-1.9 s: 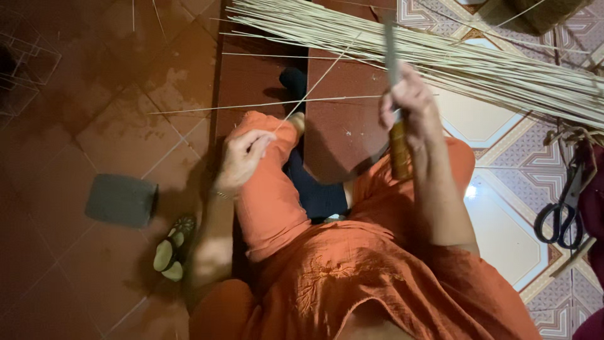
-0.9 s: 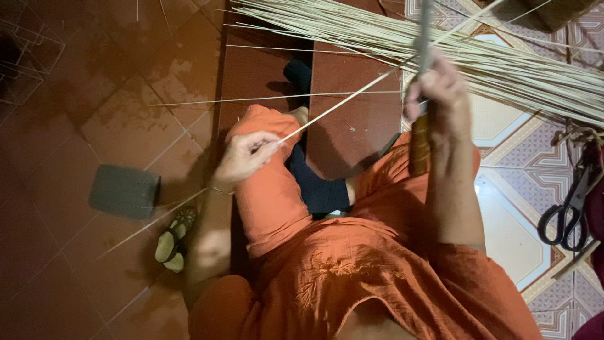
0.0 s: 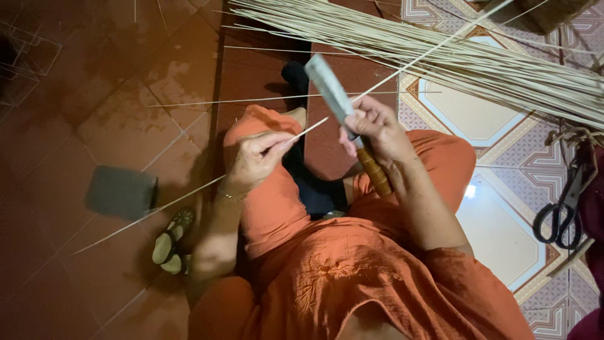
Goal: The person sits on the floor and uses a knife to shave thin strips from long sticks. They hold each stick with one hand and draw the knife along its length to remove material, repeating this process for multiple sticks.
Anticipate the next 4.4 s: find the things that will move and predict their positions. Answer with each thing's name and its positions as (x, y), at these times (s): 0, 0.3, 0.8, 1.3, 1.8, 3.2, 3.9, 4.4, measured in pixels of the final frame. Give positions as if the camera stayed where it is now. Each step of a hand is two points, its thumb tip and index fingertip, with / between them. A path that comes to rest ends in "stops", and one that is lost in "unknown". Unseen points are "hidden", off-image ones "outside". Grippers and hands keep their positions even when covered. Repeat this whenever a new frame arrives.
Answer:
knife with wooden handle: (348, 125) (361, 116) (385, 102) (409, 98) (342, 128) (433, 116) (454, 128) (383, 125)
thin pale stick: (307, 130) (298, 136) (274, 143) (257, 146) (275, 156) (224, 138) (284, 97) (299, 103)
left hand: (289, 142)/(293, 137) (266, 151)/(270, 148) (235, 163)/(238, 159) (219, 163)/(222, 160) (322, 128)/(322, 122) (303, 112)/(307, 107) (371, 95)/(376, 95) (349, 84)/(353, 80)
right hand: (349, 117)/(343, 112) (363, 108)/(358, 105) (390, 94)/(386, 91) (417, 87)/(413, 85) (344, 122)/(340, 121) (446, 92)/(440, 76) (484, 107)/(476, 97) (384, 107)/(384, 101)

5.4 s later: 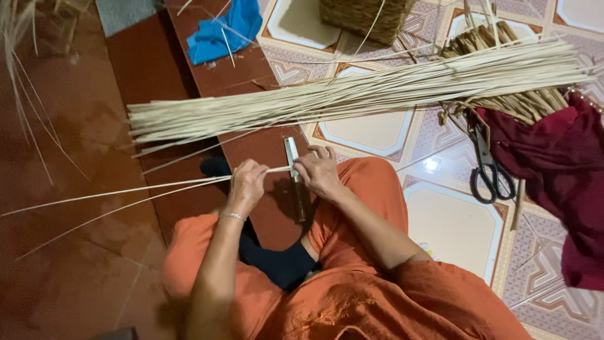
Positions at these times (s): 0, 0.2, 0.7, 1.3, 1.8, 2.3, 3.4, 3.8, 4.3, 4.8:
thin pale stick: (170, 192) (158, 160) (378, 30) (354, 19) outside outside hidden hidden hidden hidden
thin pale stick: (165, 185) (159, 157) (378, 30) (355, 19) outside outside hidden hidden hidden hidden
thin pale stick: hidden hidden hidden hidden hidden hidden hidden hidden (321, 93) (213, 165)
left hand: (265, 171)/(267, 169) (270, 170)/(274, 167) (283, 172)/(287, 160) (286, 174)/(289, 168) (288, 178)/(292, 172) (291, 178)/(296, 173) (291, 174)/(295, 168) (290, 175)/(293, 169) (284, 174)/(288, 168) (270, 129)/(267, 125)
right hand: (299, 167)/(299, 162) (308, 182)/(302, 174) (389, 61)/(388, 64) (350, 52)/(351, 58) (437, 28)/(437, 30) (511, 2)/outside (439, 26)/(433, 22) (355, 79)/(348, 74) (344, 70)/(341, 70) (280, 122)/(280, 114)

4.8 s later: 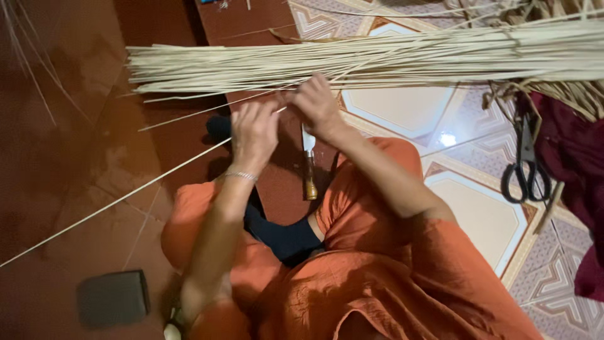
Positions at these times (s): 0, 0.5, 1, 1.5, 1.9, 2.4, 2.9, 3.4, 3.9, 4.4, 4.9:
knife with wooden handle: (310, 154) (307, 155) (304, 156) (293, 167) (293, 167) (293, 167) (293, 167) (297, 167) (270, 169) (176, 226) (160, 258)
thin pale stick: (212, 148) (173, 181) (148, 211) (155, 197) (122, 225) (91, 268) (93, 271) (108, 252) (132, 228) (164, 198) (175, 194)
tuft of curled shavings: hidden (280, 112) (280, 112) (280, 112) (233, 174) (165, 160) (173, 203) (173, 203) (173, 203) hidden hidden
left hand: (276, 112)/(274, 106) (193, 160)/(192, 161) (184, 160)/(184, 160) (178, 162)/(177, 161) (138, 178)/(136, 174) (97, 225)/(96, 222) (109, 214)/(108, 211) (137, 198)/(137, 196) (158, 182)/(156, 183) (173, 185)/(172, 184) (184, 189)/(180, 189)
right hand: (288, 105)/(288, 97) (306, 145)/(319, 137) (301, 153)/(315, 130) (242, 143)/(228, 133) (237, 188)/(232, 189) (172, 171)/(160, 165) (284, 154)/(291, 146) (301, 157)/(316, 137) (281, 151)/(283, 154) (213, 174)/(198, 146) (201, 193)/(189, 177)

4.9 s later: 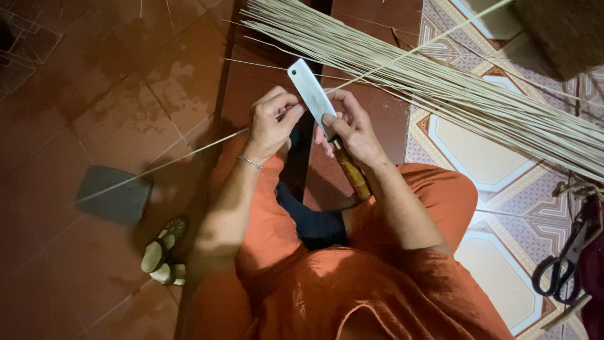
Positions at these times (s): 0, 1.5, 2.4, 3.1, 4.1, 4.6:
knife with wooden handle: (329, 129) (338, 147) (380, 131) (375, 132) (432, 116) (373, 132)
thin pale stick: (297, 106) (317, 125) (302, 133) (288, 142) (259, 148) (306, 126)
left hand: (302, 107)/(299, 105) (301, 132)/(302, 129) (275, 146)/(276, 146) (273, 151)/(276, 144) (265, 147)/(266, 147) (297, 128)/(301, 123)
right hand: (324, 115)/(320, 97) (332, 132)/(331, 121) (373, 114)/(375, 104) (364, 116)/(368, 110) (427, 93)/(434, 86) (373, 115)/(371, 98)

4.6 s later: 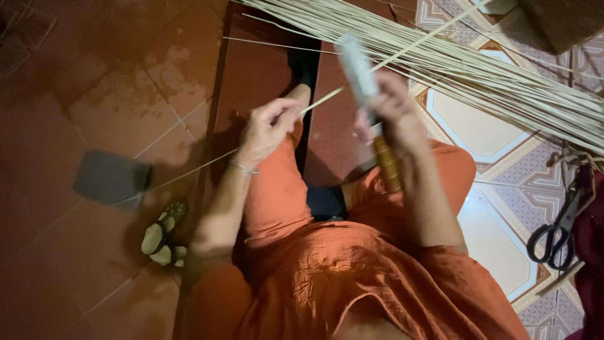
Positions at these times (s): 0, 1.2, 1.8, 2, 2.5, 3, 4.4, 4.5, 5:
knife with wooden handle: (371, 113) (319, 151) (332, 136) (341, 131) (359, 97) (379, 85) (437, 89) (443, 89) (389, 105)
thin pale stick: (302, 111) (322, 109) (333, 101) (342, 95) (296, 115) (284, 118) (313, 108) (310, 109) (315, 106)
left hand: (293, 114)/(297, 109) (294, 133)/(296, 131) (283, 143)/(285, 141) (278, 145)/(282, 144) (260, 144)/(264, 143) (248, 141)/(253, 142) (275, 123)/(280, 122) (269, 125)/(274, 124) (289, 118)/(296, 111)
right hand: (371, 98)/(368, 80) (310, 135)/(305, 128) (325, 122)/(321, 114) (335, 118)/(331, 107) (358, 89)/(358, 77) (375, 72)/(376, 60) (438, 74)/(431, 70) (446, 67)/(440, 66) (390, 90)/(382, 85)

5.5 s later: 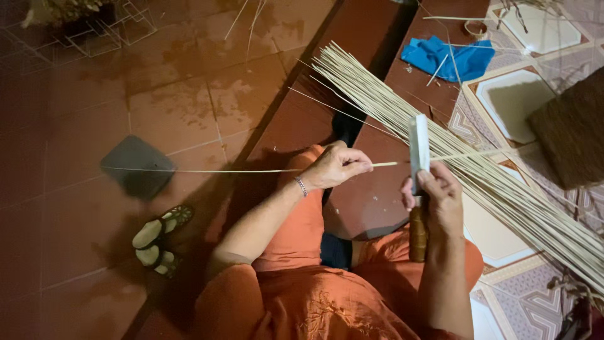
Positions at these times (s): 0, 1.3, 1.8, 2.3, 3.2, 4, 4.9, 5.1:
knife with wooden handle: (418, 187) (449, 189) (473, 182) (384, 184) (425, 177) (490, 170) (415, 171) (420, 171)
thin pale stick: (326, 167) (348, 163) (350, 147) (364, 164) (353, 170) (331, 159) (354, 162) (352, 164)
left hand: (369, 167)/(371, 169) (338, 165)/(340, 163) (317, 157)/(318, 157) (358, 167)/(356, 167) (344, 172)/(346, 171) (308, 161)/(312, 159) (357, 163)/(357, 163) (346, 166)/(346, 166)
right hand: (422, 173)/(417, 171) (454, 172)/(452, 161) (478, 166)/(480, 145) (385, 174)/(380, 162) (428, 168)/(423, 163) (498, 148)/(492, 147) (416, 163)/(410, 159) (426, 163)/(420, 160)

